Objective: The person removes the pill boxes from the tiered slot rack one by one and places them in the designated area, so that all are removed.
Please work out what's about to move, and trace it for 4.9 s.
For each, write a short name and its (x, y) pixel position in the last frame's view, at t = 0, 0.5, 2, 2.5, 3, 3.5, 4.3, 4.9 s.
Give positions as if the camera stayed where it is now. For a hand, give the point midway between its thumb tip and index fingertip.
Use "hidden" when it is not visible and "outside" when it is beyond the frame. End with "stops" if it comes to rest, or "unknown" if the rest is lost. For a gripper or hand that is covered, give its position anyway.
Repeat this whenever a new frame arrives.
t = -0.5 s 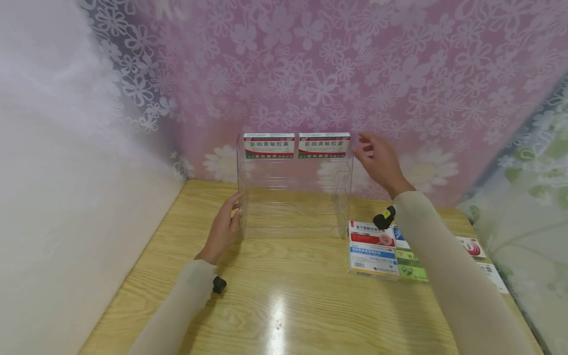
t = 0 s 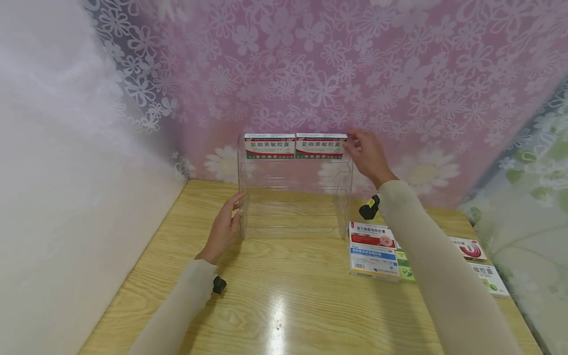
white, red and green pill box: (320, 146) (319, 133) (378, 285) (378, 291) stops
right hand: (349, 139) (348, 125) (403, 270) (402, 284) (392, 296) (400, 278) (341, 165) (294, 138)

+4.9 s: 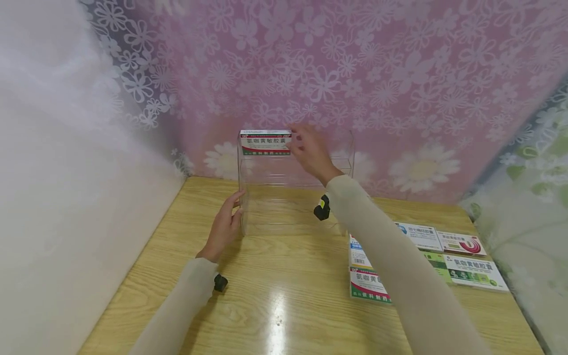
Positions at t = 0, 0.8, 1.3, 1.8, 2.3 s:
white, red and green pill box: (266, 143) (299, 127) (369, 169) (435, 248) (443, 294)
right hand: (293, 135) (328, 121) (400, 161) (464, 238) (463, 281)

